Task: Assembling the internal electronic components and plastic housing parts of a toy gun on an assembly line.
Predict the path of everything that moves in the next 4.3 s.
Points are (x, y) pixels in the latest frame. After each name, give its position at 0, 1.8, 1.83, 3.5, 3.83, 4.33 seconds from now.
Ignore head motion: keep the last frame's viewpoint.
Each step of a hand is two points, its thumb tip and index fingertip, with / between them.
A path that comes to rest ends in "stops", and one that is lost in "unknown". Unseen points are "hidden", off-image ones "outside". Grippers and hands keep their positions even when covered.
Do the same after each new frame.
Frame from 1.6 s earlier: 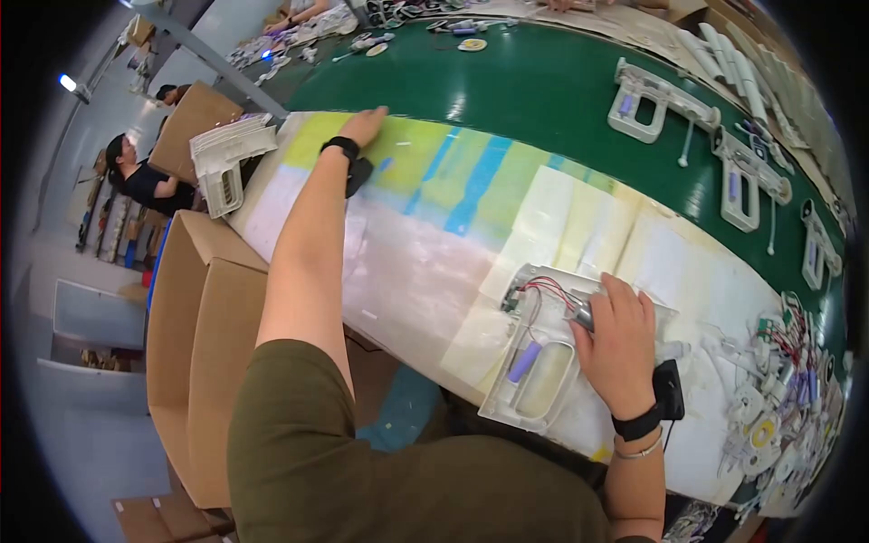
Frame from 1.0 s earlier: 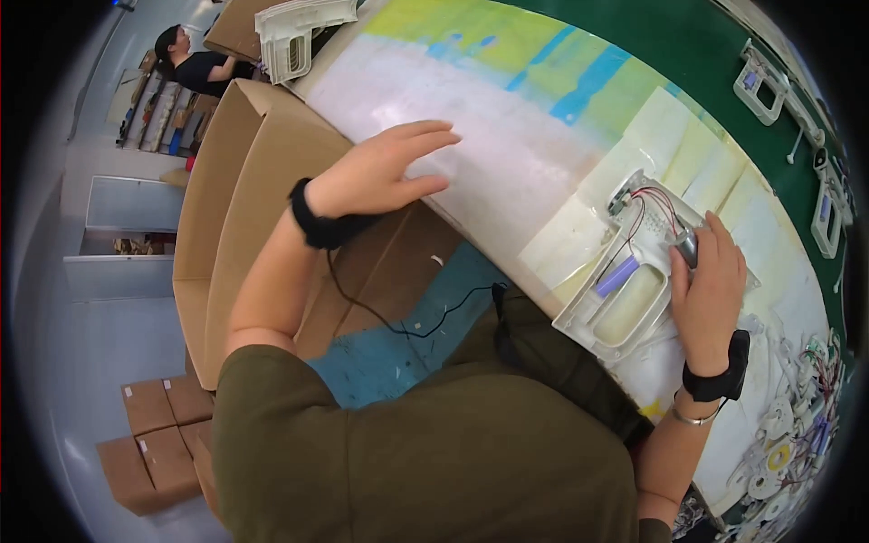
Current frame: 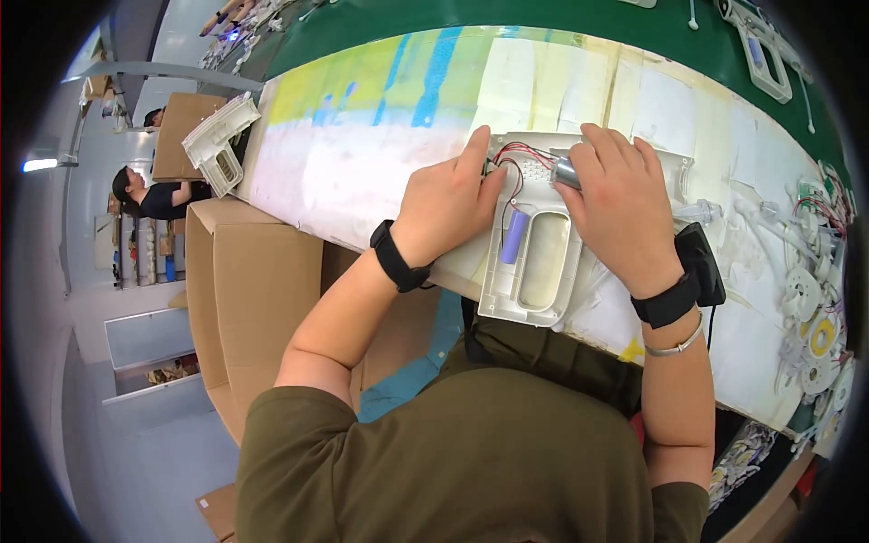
white toy gun housing half: (550, 217) (557, 207) (558, 208) (522, 206) stops
wired motor, battery and nozzle assembly: (563, 168) (547, 158) (547, 158) (620, 180) (653, 174) (634, 163)
left hand: (497, 177)/(484, 129) (524, 233)/(520, 215) (524, 233)/(521, 214) (639, 182)/(633, 168) (650, 173)/(650, 167) (651, 193)/(652, 182)
right hand: (567, 184)/(579, 158) (563, 169)/(565, 174) (564, 169)/(564, 173) (653, 259)/(676, 227) (683, 239)/(710, 198) (668, 199)/(688, 164)

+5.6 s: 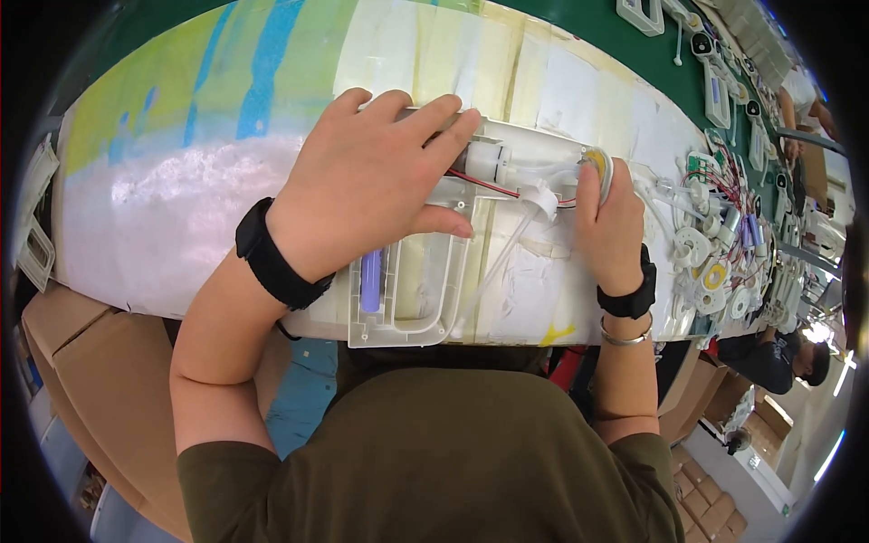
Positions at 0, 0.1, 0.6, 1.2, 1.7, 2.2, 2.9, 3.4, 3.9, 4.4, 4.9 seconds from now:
white toy gun housing half: (441, 210) (441, 214) (438, 178) (431, 163) (432, 173) (429, 163) (441, 164) (458, 155) (500, 68) outside outside
wired motor, battery and nozzle assembly: (482, 160) (477, 156) (480, 107) (505, 107) (505, 113) (464, 99) (460, 112) (486, 104) (504, 35) outside outside
left hand: (445, 223)/(464, 114) (445, 221)/(465, 113) (450, 168)/(470, 77) (512, 134)/(511, 135) (495, 120)/(495, 119) (395, 116)/(415, 80) (420, 113)/(429, 80) (466, 127)/(477, 69) (451, 184)/(447, 83) outside (115, 107)/(92, 124)
right hand: (579, 168)/(594, 178) (577, 165)/(593, 176) (556, 163)/(567, 137) (597, 134)/(593, 114) (549, 157)/(544, 136) (519, 115)/(514, 83) (523, 137)/(532, 105) (516, 149)/(508, 140) (543, 146)/(544, 125) (507, 171)/(509, 155) (534, 200)/(534, 163)

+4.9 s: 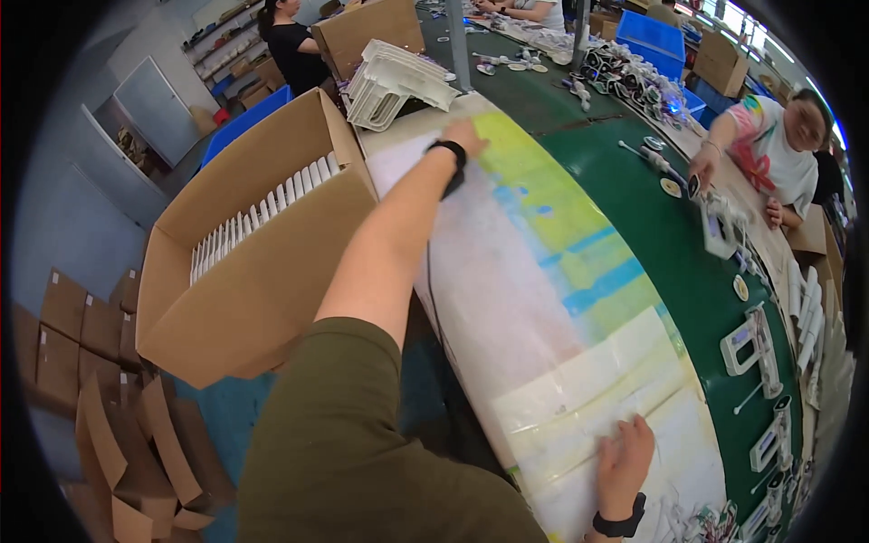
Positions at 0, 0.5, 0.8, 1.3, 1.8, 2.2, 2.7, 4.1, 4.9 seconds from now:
white toy gun housing half: (394, 79) (390, 74) (406, 78) (566, 270) (561, 320) stops
wired motor, battery and nozzle assembly: (659, 162) (659, 162) (659, 162) (659, 162) (659, 162) (666, 170) (675, 218) hidden (775, 470)
left hand: (477, 140)/(456, 122) (382, 69)/(377, 53) (378, 69)/(376, 67) (544, 214)/(536, 210) (646, 188)/(648, 178) (637, 153)/(647, 148) (631, 202)/(649, 194) (747, 293)/(790, 296) (741, 319)/(782, 323)
right hand: (596, 441)/(616, 420) (508, 448)/(539, 392) (502, 441)/(531, 383) (514, 431)/(542, 396) (569, 481)/(589, 469) (583, 432)/(603, 415) (581, 426)/(598, 413) (681, 403)/(677, 339) (622, 440)/(656, 397)

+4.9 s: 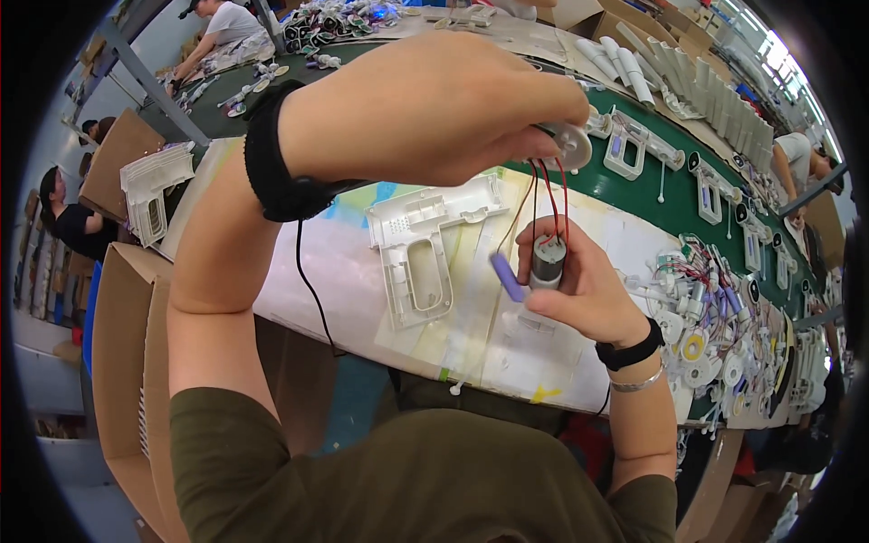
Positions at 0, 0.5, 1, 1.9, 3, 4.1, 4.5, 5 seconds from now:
white toy gun housing half: (421, 242) (421, 242) (408, 253) (426, 256) (442, 240) (430, 252) stops
wired motor, battery and nozzle assembly: (547, 255) (519, 206) (418, 211) (454, 226) (444, 214) (417, 214) stops
left hand: (519, 145)/(562, 118) (429, 140)/(445, 96) (366, 225)/(356, 210) (389, 236)/(389, 206) (407, 260)/(407, 237) (397, 261)/(403, 232) (398, 277)/(403, 258) (393, 270)/(401, 251)
right hand: (519, 297)/(522, 246) (532, 259)/(522, 202) (429, 224)/(434, 204) (448, 252)/(467, 238) (435, 259)/(431, 250) (437, 231)/(435, 232) stops

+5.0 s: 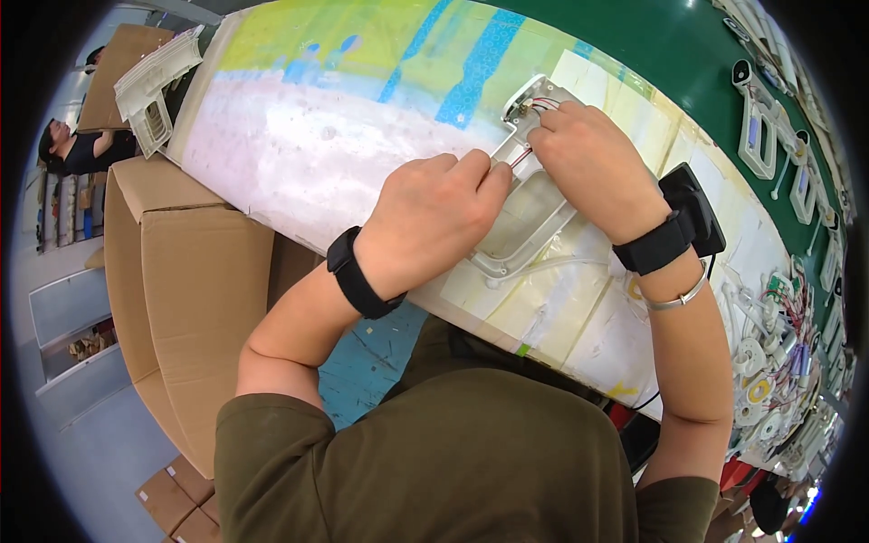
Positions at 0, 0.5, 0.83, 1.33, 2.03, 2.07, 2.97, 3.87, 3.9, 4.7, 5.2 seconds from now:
white toy gun housing half: (536, 183) (531, 190) (556, 197) (613, 260) (613, 260) (613, 260) (576, 234) (572, 241) (572, 241) (625, 263) (590, 267)
wired motor, battery and nozzle assembly: (540, 129) (539, 131) (547, 139) (630, 215) (639, 207) (642, 210) (600, 194) (602, 208) (602, 209) (665, 238) (614, 210)
left hand: (477, 195)/(495, 170) (491, 201)/(523, 159) (497, 220)/(518, 176) (622, 242)/(669, 213) (671, 257)/(669, 252) (674, 263)/(673, 256) (549, 225)/(591, 144) (550, 244)/(589, 157) (550, 244)/(590, 156) (615, 239)/(631, 231) (591, 186)/(612, 180)
right hand: (551, 150)/(549, 152) (554, 150)/(547, 148) (560, 158)/(543, 143) (648, 299)/(679, 277) (717, 241)/(737, 200) (718, 242)/(738, 201) (688, 228)/(688, 229) (681, 240)/(695, 244) (680, 240)/(694, 244) (645, 285)/(650, 272) (648, 233)/(643, 206)

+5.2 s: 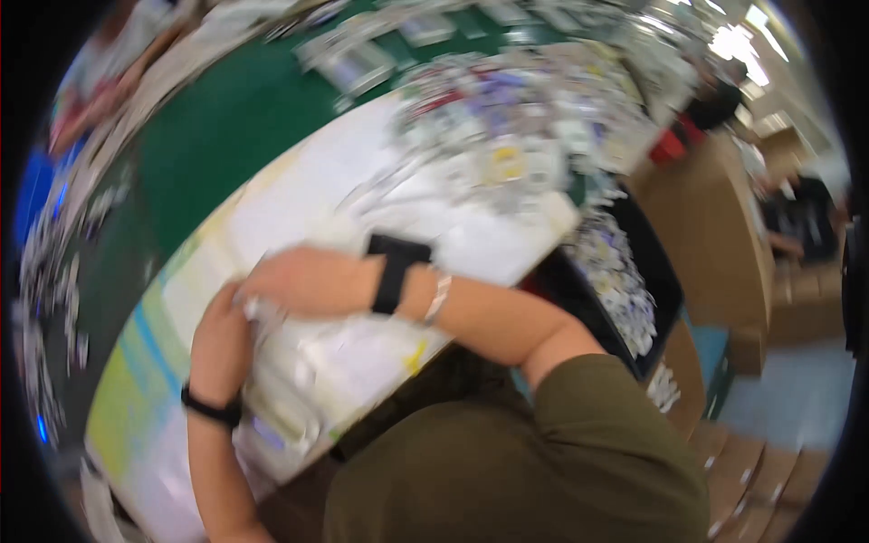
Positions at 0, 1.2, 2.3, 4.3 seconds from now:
white toy gun housing half: (272, 367) (264, 378) (251, 374) (171, 136)
wired motor, battery and nozzle assembly: (258, 315) (250, 320) (228, 326) (165, 122)
left hand: (244, 320)/(248, 297) (272, 303)/(273, 301) (235, 349)/(236, 341) (139, 265)/(118, 256)
right hand: (272, 299)/(253, 296) (305, 289)/(285, 290) (264, 301)/(242, 287) (678, 199)/(675, 221)

